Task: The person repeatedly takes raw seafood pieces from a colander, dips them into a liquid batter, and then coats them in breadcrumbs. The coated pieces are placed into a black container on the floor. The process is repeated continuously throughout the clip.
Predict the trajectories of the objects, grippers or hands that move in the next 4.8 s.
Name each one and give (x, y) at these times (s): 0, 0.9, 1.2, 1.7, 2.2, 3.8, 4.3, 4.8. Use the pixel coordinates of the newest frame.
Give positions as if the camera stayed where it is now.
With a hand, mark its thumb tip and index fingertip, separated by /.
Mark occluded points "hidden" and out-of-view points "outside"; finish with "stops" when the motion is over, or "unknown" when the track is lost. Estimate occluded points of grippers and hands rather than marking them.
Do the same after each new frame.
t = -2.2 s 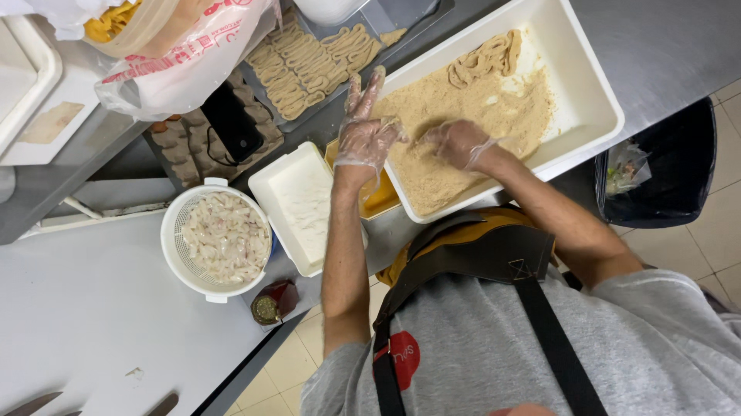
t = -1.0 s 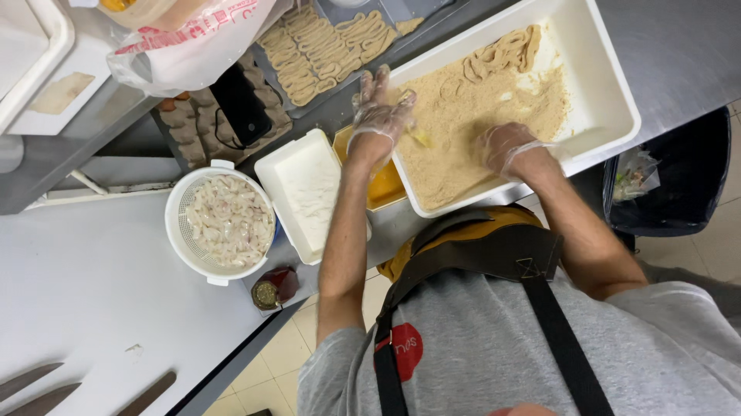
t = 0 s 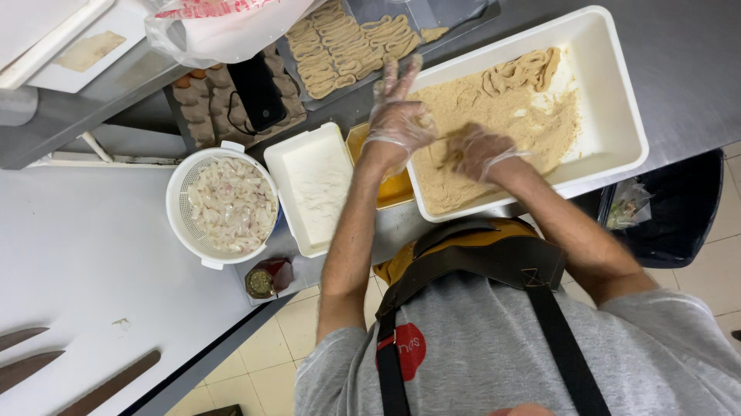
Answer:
breaded squid ring: (425, 120) (425, 106) (431, 108) (432, 128) (432, 147) (449, 157) (449, 188) (460, 148)
breaded squid ring: (454, 153) (442, 141) (431, 146) (459, 142) (490, 137) (490, 137) (490, 137) hidden
left hand: (428, 119)/(430, 134) (431, 109)/(425, 128) (437, 105)/(424, 131) (440, 104)/(427, 129) (404, 110)/(405, 94) unknown
right hand: (446, 130)/(461, 133) (451, 150)/(432, 141) (444, 154)/(436, 151) (439, 187)/(430, 156) (463, 192)/(457, 151) (452, 157)/(447, 136) (429, 208)/(436, 198) (471, 115)/(454, 150)

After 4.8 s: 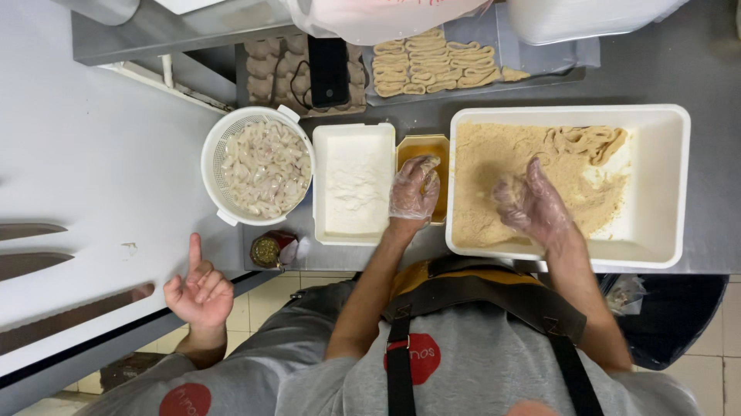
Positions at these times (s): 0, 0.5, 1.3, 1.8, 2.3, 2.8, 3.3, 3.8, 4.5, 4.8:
breaded squid ring: (509, 191) (511, 182) (528, 164) (497, 129) (516, 186) (539, 164) hidden hidden (511, 188) (474, 183)
right hand: (530, 164)/(500, 190) (561, 150)/(520, 173) (568, 145)/(515, 177) (466, 157)/(486, 148) (522, 183)/(508, 195) (576, 149)/(534, 175) (588, 163)/(562, 197) (558, 179)/(531, 202) (536, 178)/(508, 188) (476, 215)/(496, 195)

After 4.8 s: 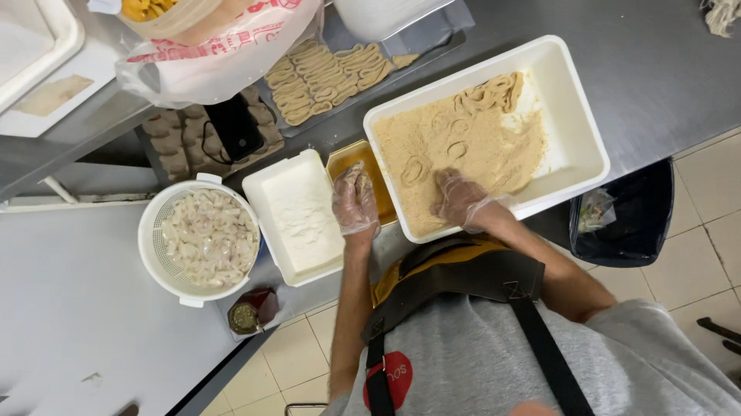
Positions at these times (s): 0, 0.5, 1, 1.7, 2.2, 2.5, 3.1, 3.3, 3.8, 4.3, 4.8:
breaded squid ring: (412, 171) (428, 168) (441, 158) (439, 134) (433, 134) (432, 138) (429, 144) (426, 174) (442, 152) (416, 169) (425, 171)
right hand: (426, 199)/(437, 174) (429, 167)/(427, 162) (453, 137)/(442, 156) (455, 127)/(447, 142) (435, 133)/(436, 152) (451, 110)/(441, 150) (448, 120)/(420, 165) (438, 142)/(421, 166) (436, 174)/(447, 160) (421, 202)/(423, 165) (431, 185)/(424, 166)

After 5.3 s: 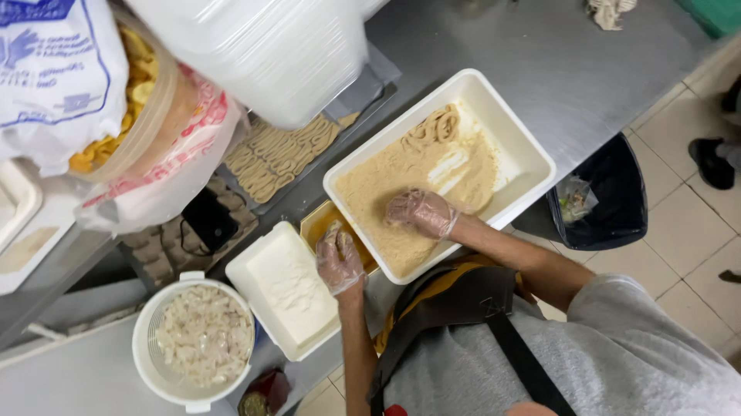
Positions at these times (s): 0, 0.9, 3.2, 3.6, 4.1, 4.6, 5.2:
breaded squid ring: (396, 209) (401, 208) (406, 201) (407, 205) (415, 207) (438, 172) hidden
right hand: (392, 217)/(384, 211) (403, 211)/(375, 201) (411, 204)/(398, 189) (410, 207)/(393, 192) (414, 215)/(398, 199) (441, 187)/(425, 175) (415, 193)/(412, 172)

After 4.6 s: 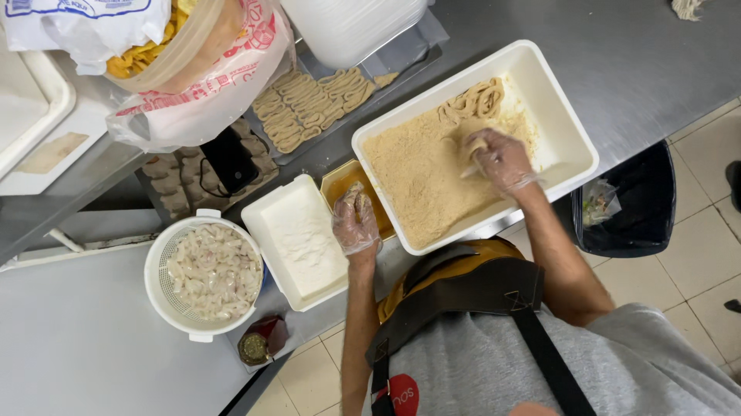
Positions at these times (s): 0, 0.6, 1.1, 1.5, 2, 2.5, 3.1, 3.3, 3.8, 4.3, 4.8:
breaded squid ring: hidden hidden (416, 183) (422, 173) (430, 159) (435, 151) (419, 166) (419, 171) (414, 179) (417, 178) (428, 171)
right hand: (473, 163)/(458, 148) (443, 166)/(443, 144) (415, 217)/(415, 202) (420, 176)/(425, 185) (444, 132)/(428, 174) (452, 121)/(434, 168) (438, 137)/(427, 178) (427, 131)/(420, 173) (411, 188)/(407, 179) (424, 151)/(419, 184) (441, 131)/(422, 178)

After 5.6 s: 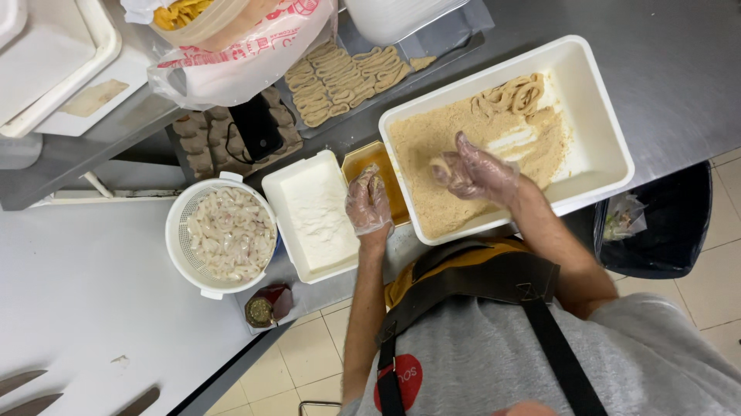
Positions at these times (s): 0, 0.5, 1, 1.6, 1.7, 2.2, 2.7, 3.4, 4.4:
breaded squid ring: (441, 168) (438, 174) (442, 165) (446, 152) (451, 141) (454, 137) (484, 128) (485, 125) hidden
left hand: (376, 179)/(374, 170) (379, 180)/(377, 171) (379, 179)/(378, 169) (378, 179)/(374, 170) (378, 180)/(374, 171) (377, 178)/(374, 171) (378, 178)/(376, 170) (377, 177)/(375, 170) (319, 167)/(309, 153)
right hand: (462, 130)/(439, 165) (453, 176)/(452, 175) (435, 197)/(431, 169) (453, 151)/(444, 161) (455, 150)/(450, 158) (462, 147)/(450, 152) (498, 116)/(489, 132) (511, 88)/(484, 135) (471, 152)/(460, 138)

